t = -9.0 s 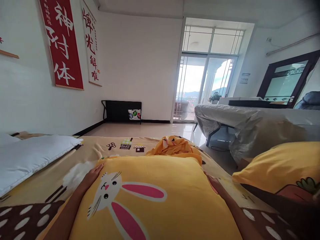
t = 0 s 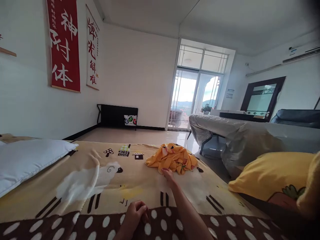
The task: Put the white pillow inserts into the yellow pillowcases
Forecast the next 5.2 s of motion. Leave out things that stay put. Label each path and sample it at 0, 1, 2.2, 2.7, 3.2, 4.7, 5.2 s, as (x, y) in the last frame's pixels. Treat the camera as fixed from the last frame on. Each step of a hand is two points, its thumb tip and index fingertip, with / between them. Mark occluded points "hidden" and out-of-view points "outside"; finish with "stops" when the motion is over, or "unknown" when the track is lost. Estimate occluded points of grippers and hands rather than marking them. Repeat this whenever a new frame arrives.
yellow pillowcase with carrot print: (166, 161) (126, 226) (140, 230) (138, 207) (140, 211) (145, 230) (146, 213)
left hand: (147, 207)/(147, 213) (131, 187)/(134, 187) (133, 196)/(134, 198) (109, 183)/(105, 182) (99, 167)/(94, 173) (149, 207)/(145, 215) (125, 180)/(124, 181)
right hand: (160, 162)/(159, 162) (140, 212)/(137, 185) (144, 217)/(142, 201) (167, 195)/(156, 183) (174, 178)/(171, 180) (162, 214)/(155, 204) (177, 182)/(175, 178)

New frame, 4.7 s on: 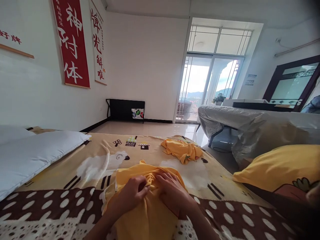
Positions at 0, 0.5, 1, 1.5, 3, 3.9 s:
yellow pillowcase with carrot print: (145, 203) (144, 188) (142, 184) (140, 181) (132, 180) (137, 190)
left hand: (149, 186)/(145, 192) (126, 163)/(127, 164) (120, 155)/(114, 146) (127, 162)/(123, 148) (98, 160)/(93, 161) (85, 151)/(81, 152)
right hand: (161, 194)/(155, 185) (173, 167)/(172, 164) (123, 228)/(124, 223) (133, 207)/(136, 215) (159, 172)/(155, 173) (169, 208)/(176, 209)

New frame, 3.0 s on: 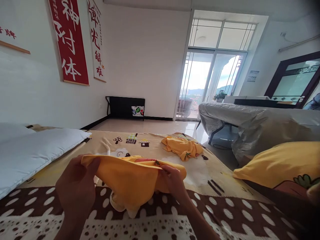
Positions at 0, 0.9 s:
yellow pillowcase with carrot print: (133, 177) (137, 188)
left hand: (98, 157)/(92, 159) (84, 149)/(81, 150)
right hand: (159, 169)/(155, 170) (169, 205)/(177, 206)

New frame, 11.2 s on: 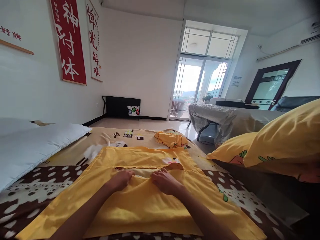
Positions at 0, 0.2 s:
left hand: (130, 177)/(135, 179) (137, 178)/(140, 180)
right hand: (154, 180)/(153, 183) (149, 184)/(146, 186)

